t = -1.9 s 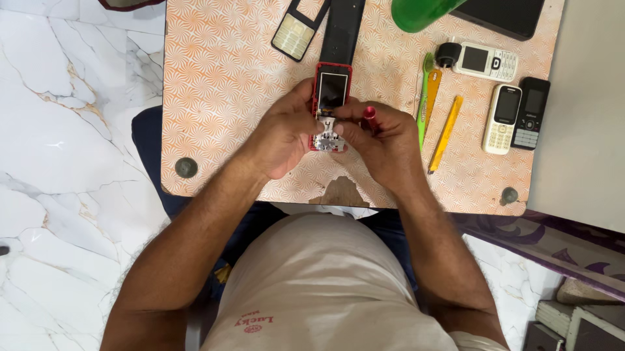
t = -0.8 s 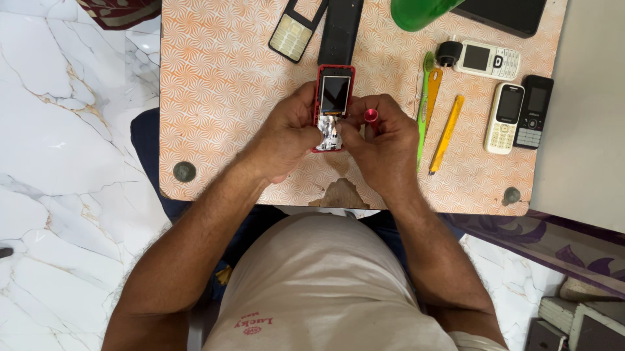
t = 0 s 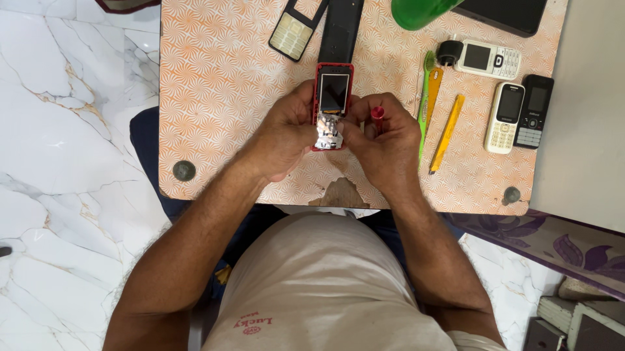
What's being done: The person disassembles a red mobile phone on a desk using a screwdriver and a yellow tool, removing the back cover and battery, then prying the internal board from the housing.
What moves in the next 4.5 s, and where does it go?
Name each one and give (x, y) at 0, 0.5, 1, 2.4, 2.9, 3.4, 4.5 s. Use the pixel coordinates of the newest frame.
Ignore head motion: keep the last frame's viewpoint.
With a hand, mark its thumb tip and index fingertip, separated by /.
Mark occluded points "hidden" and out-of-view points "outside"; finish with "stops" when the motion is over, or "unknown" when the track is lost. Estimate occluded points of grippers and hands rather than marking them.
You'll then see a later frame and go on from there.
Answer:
red mobile phone: (332, 106) (330, 105) (320, 99) (331, 95) (335, 94) (307, 76) (321, 90)
white keypad membrane sheet: (328, 132) (330, 130) (381, 92) stops
red screwdriver: (377, 119) (380, 118) (384, 123) (392, 119) (396, 119) (360, 128) (363, 129)
left hand: (335, 129)/(347, 92) (334, 124)/(345, 91) (313, 113)/(333, 82) (323, 98)/(336, 74) (320, 97)/(331, 78) (301, 88)/(302, 63) (319, 103)/(320, 73)
right hand: (342, 125)/(354, 116) (345, 125)/(356, 116) (380, 117)/(378, 104) (350, 125)/(359, 110) (352, 124)/(361, 113) (350, 134)/(360, 140) (355, 129)/(363, 123)

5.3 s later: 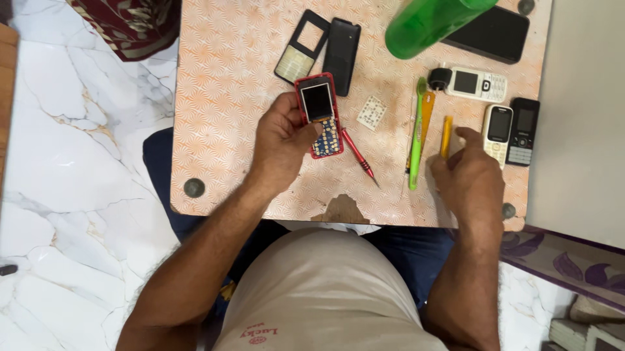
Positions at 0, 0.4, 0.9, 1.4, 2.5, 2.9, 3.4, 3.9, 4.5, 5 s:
red mobile phone: (319, 115) (312, 110) (309, 108) (307, 108) (306, 108) (307, 109) (310, 109) (308, 110) (311, 112) (313, 109)
yellow utility knife: (444, 148) (439, 152) (385, 164) (385, 154) (380, 151) (382, 151) (376, 156) (366, 157) (380, 146) (383, 137)
left hand: (319, 126)/(320, 99) (314, 124)/(312, 93) (312, 121)/(309, 92) (311, 123)/(308, 91) (307, 120)/(305, 94) (307, 121)/(306, 95) (311, 122)/(308, 96) (310, 122)/(307, 95) (312, 126)/(311, 98) (306, 122)/(311, 103)
right hand: (435, 159)/(456, 136) (423, 148)/(426, 145) (371, 155)/(377, 151) (370, 152)/(377, 145) (380, 148)/(378, 146) (383, 148)/(379, 146) (380, 148)/(381, 146) (364, 150)/(368, 151) (385, 143)/(381, 143) (386, 134)/(382, 132)

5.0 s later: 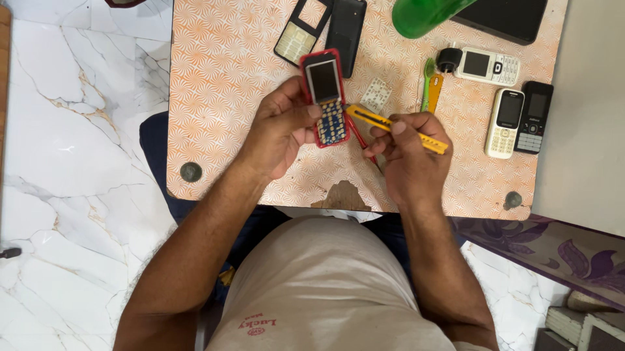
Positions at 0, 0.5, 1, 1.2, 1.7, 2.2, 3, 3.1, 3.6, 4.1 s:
red mobile phone: (325, 98) (331, 98) (320, 93) (318, 93) (316, 91) stops
yellow utility knife: (396, 129) (403, 127) (371, 177) (365, 180) (363, 177) (354, 181) (352, 179) (352, 179) (351, 176) (350, 173)
left hand: (317, 111)/(322, 91) (320, 111)/(335, 87) (320, 123)/(329, 85) (319, 121)/(327, 85) (321, 123)/(324, 82) (324, 125)/(323, 84) (324, 123)/(325, 82) (323, 122)/(324, 82) (324, 120)/(325, 83) (323, 117)/(322, 80)
right hand: (399, 126)/(395, 125) (411, 120)/(407, 122) (360, 171)/(372, 166) (355, 172)/(368, 168) (356, 170)/(364, 160) (346, 175)/(348, 167) (345, 184)/(342, 169) stops

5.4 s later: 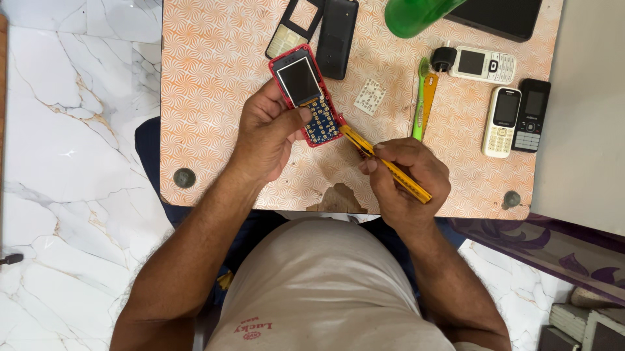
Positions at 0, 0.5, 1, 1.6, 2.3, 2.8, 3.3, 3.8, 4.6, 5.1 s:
red mobile phone: (305, 96) (310, 93) (301, 90) (299, 90) (300, 94) (303, 93) (292, 87) (290, 88) (288, 86) (283, 85)
yellow utility knife: (386, 163) (376, 155) (372, 159) (369, 153) (366, 156) (370, 150) (357, 169) (341, 167) (336, 174) (322, 182)
left hand: (308, 114)/(311, 84) (294, 95)/(322, 77) (283, 92)/(316, 84) (280, 93)/(312, 83) (281, 94)/(313, 88) (278, 91)/(319, 84) (268, 88)/(310, 68) (280, 98)/(304, 74) (281, 104)/(300, 65) (284, 103)/(295, 67)
right hand: (373, 158)/(382, 154) (368, 153)/(369, 148) (365, 156)/(369, 151) (364, 150)/(365, 147) (361, 153)/(363, 149) (368, 146)/(367, 143) (347, 160)/(353, 152) (329, 164)/(336, 155) (327, 169)/(333, 162) (317, 182)/(311, 171)

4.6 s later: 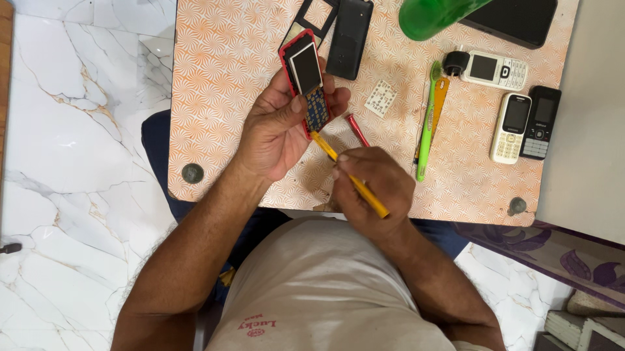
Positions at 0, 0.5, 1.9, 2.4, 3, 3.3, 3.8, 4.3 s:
red mobile phone: (306, 84) (301, 82) (304, 83) (308, 84) (313, 87) (314, 88) (318, 91) (313, 87)
yellow utility knife: (350, 174) (335, 181) (382, 167) (386, 166) (363, 170) (361, 170) (354, 176) (339, 184)
left hand: (298, 101)/(318, 63) (301, 101)/(312, 64) (289, 90)/(318, 64) (285, 86)/(326, 71) (290, 88)/(328, 72) (295, 94)/(330, 73) (307, 104)/(329, 81) (303, 100)/(323, 79)
right hand: (340, 168)/(348, 161) (329, 181)/(325, 169) (370, 164)/(375, 155) (373, 164)/(378, 156) (349, 173)/(352, 161) (346, 172)/(350, 159) (346, 178)/(342, 167) (329, 198)/(326, 180)

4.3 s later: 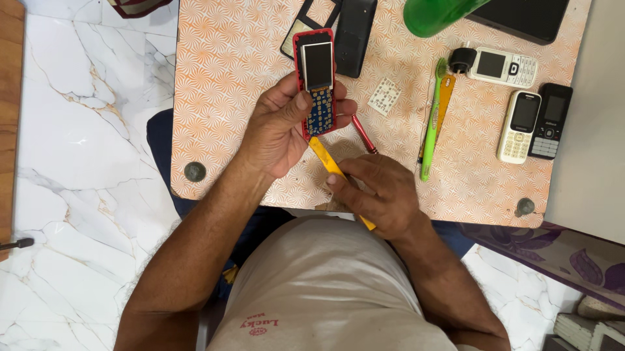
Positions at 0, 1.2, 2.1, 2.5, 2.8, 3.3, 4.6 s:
yellow utility knife: (342, 183) (347, 181) (386, 153) (395, 140) (417, 82) (401, 78) (401, 78)
flat orange tool with black tip: (442, 106) (442, 106) (442, 106) (442, 106) (442, 106) (442, 106) (456, 142)
left hand: (306, 97)/(328, 76) (305, 92)/(328, 75) (308, 87)/(340, 76) (300, 84)/(326, 73) (307, 84)/(331, 77) (311, 90)/(332, 80) (315, 86)/(338, 79)
right hand: (332, 197)/(329, 179) (333, 190)/(333, 179) (375, 147)/(385, 141) (387, 144)/(391, 127) (432, 98)/(419, 70) (386, 160)/(390, 142) (452, 139)/(465, 105)

